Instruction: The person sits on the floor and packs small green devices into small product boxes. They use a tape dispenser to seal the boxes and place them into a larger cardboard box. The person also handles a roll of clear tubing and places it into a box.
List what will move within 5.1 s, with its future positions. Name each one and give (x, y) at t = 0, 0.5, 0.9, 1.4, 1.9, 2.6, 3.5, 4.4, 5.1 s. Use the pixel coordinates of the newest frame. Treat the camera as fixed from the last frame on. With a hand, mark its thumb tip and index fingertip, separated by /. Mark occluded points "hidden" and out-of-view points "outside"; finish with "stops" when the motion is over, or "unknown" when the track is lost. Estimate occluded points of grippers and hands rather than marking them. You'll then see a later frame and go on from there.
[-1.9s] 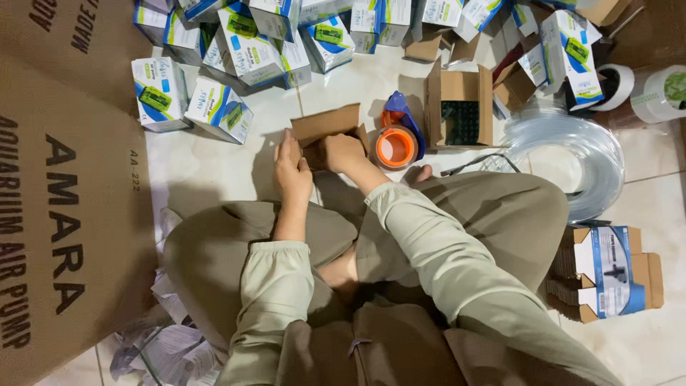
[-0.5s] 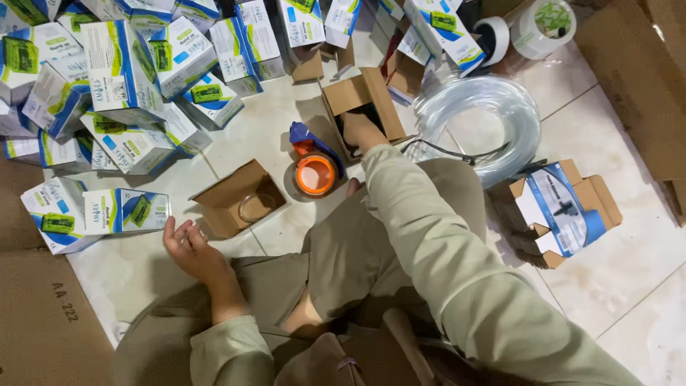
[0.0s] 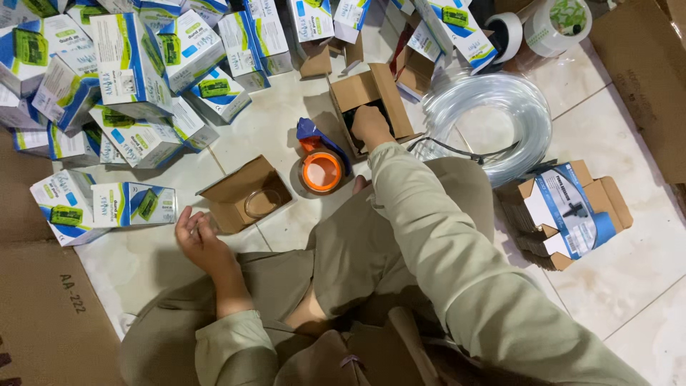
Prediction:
white, green and blue pump box: (134, 205) (134, 205) (128, 204) (118, 232) (268, 252) (272, 276) (240, 272) (234, 215) (227, 224)
left hand: (201, 217)/(188, 208) (161, 225)/(142, 218) (157, 220)/(84, 233) (145, 237)/(78, 262) (282, 282)/(238, 268) (280, 301)/(236, 262) (244, 285)/(205, 279) (258, 244)/(185, 243) (247, 261)/(176, 246)
right hand: (361, 121)/(360, 132) (314, 136)/(314, 132) (269, 180)/(256, 171) (265, 227)/(247, 207) (265, 320)/(236, 249) (295, 282)/(304, 251) (267, 300)/(250, 299) outside (192, 336)/(165, 334)

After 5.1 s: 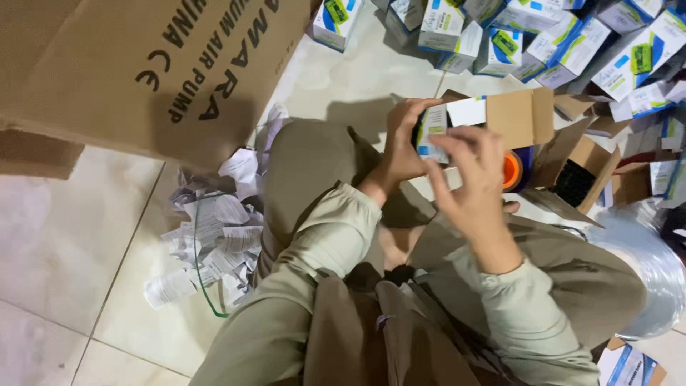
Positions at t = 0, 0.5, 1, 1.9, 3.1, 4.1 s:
white, green and blue pump box: (456, 127) (465, 151) (465, 179) (450, 158) (388, 110) (387, 112)
small green air pump: hidden (459, 166) (449, 182) hidden (462, 168) (442, 133)
left hand: (455, 161)/(440, 102) (452, 178)/(446, 123) (455, 200)/(458, 145) (361, 121)/(386, 98) (373, 93)/(386, 80) (365, 104)/(384, 100)
right hand: (428, 160)/(430, 139) (458, 195)/(467, 201) (490, 181)/(496, 166) (504, 163)/(502, 169) (463, 189)/(455, 147) (438, 144)/(448, 122)

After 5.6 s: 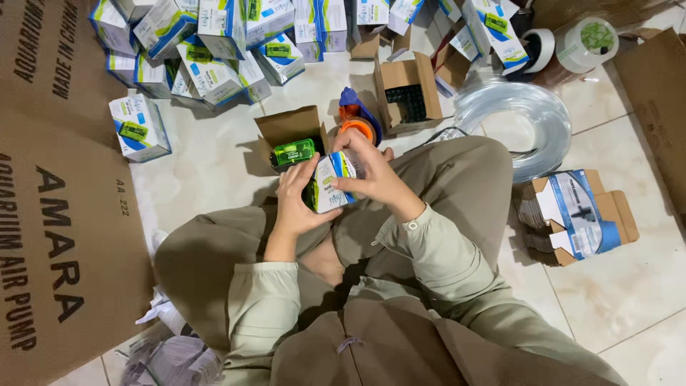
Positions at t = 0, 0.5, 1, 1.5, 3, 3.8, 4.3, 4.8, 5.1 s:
blue product box with brown interior: (293, 133) (293, 133) (293, 133) (293, 133) (293, 133) (292, 143) (285, 157) (280, 153) (292, 157)
white, green and blue pump box: (333, 181) (323, 185) (331, 185) (293, 188) (353, 195) hidden hidden hidden hidden
left hand: (342, 213)/(317, 154) (333, 209)/(302, 161) (336, 207)/(313, 156) (317, 216)/(254, 165) (237, 166)/(215, 155) (255, 160)/(256, 159) (269, 166)/(263, 156) (262, 168)/(253, 152) (269, 162)/(257, 152)
right hand: (327, 184)/(333, 154) (332, 174)/(319, 159) (326, 184)/(336, 171) (317, 182)/(305, 158) (364, 177)/(362, 152) (326, 150)/(320, 133) (297, 183)/(285, 156) (304, 180)/(279, 163) (328, 139)/(322, 112)

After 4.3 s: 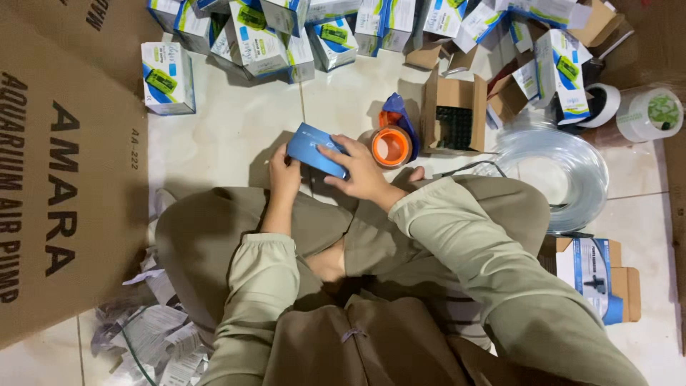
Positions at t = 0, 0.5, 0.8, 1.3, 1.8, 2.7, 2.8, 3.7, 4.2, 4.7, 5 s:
blue product box with brown interior: (317, 150) (314, 145) (323, 150) (324, 151) (312, 142) (289, 140) (298, 145) (280, 139) (300, 149) (310, 148) (295, 143)
orange and blue tape dispenser: (393, 136) (393, 136) (396, 127) (380, 125) (356, 160) (339, 159) (339, 157) (339, 164) (356, 166) (350, 159) (357, 167)
left hand: (296, 153)/(292, 140) (289, 154)/(284, 135) (297, 149)/(288, 136) (298, 147)/(295, 134) (352, 150)/(361, 129) (278, 162)/(286, 116) (284, 158)/(297, 112) (325, 187)/(326, 146) (289, 167)/(294, 125) (312, 177)/(318, 129) (276, 163)/(280, 118)
right hand: (323, 181)/(318, 149) (330, 179)/(309, 155) (365, 142)/(366, 112) (385, 135)/(390, 100) (374, 180)/(357, 160) (352, 186)/(332, 148) (349, 187)/(332, 153) (352, 189)/(335, 160) (367, 190)/(345, 155) (358, 182)/(337, 141) (367, 185)/(346, 158)

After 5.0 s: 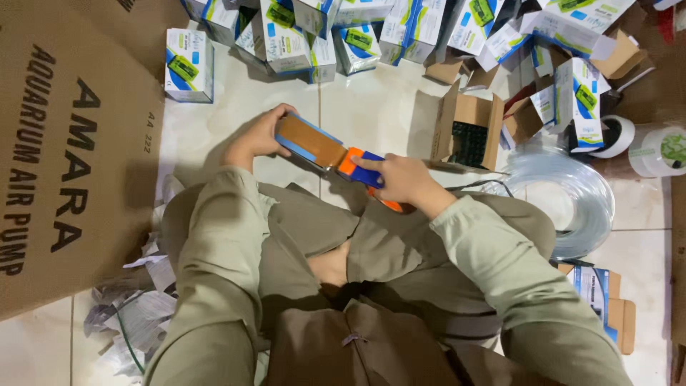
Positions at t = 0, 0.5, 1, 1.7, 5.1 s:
blue product box with brown interior: (308, 143) (308, 141) (325, 137) (62, 200) hidden
orange and blue tape dispenser: (368, 173) (363, 167) (386, 151) (382, 142) (398, 141)
blue product box with brown interior: (594, 300) (594, 300) (594, 300) hidden outside
left hand: (287, 161)/(296, 117) (293, 163)/(293, 120) (321, 160)/(303, 122) (189, 285)/(67, 297) (333, 196)/(342, 170)
right hand: (376, 192)/(358, 163) (364, 187)/(348, 161) (372, 127)/(385, 103) (371, 133)/(370, 125) outside

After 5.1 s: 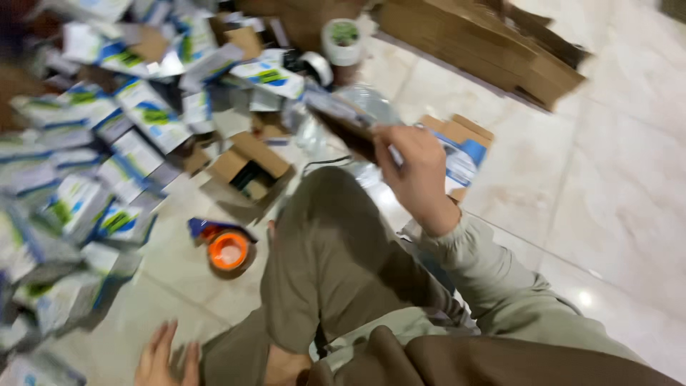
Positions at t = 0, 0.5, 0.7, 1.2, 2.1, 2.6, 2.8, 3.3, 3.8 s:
blue product box with brown interior: (352, 127) (148, 365) (166, 338) (189, 300) (198, 311) (215, 334) (197, 309) (213, 287) (159, 312)
left hand: (193, 341)/(173, 323) (147, 357)/outside (142, 333)/(98, 360) (173, 318)/(152, 315) (195, 322)/(145, 311) (183, 338)/(152, 327) (143, 335)/(138, 312) (216, 297)/(187, 284) (146, 335)/(133, 334)
right hand: (379, 139)/(373, 139) (185, 374)/(119, 372) (181, 346)/(141, 331) (189, 272)/(191, 253) (207, 303)/(193, 292) (202, 314)/(203, 317) (218, 319)/(197, 307) (225, 319)/(233, 315) (196, 300)/(185, 299)

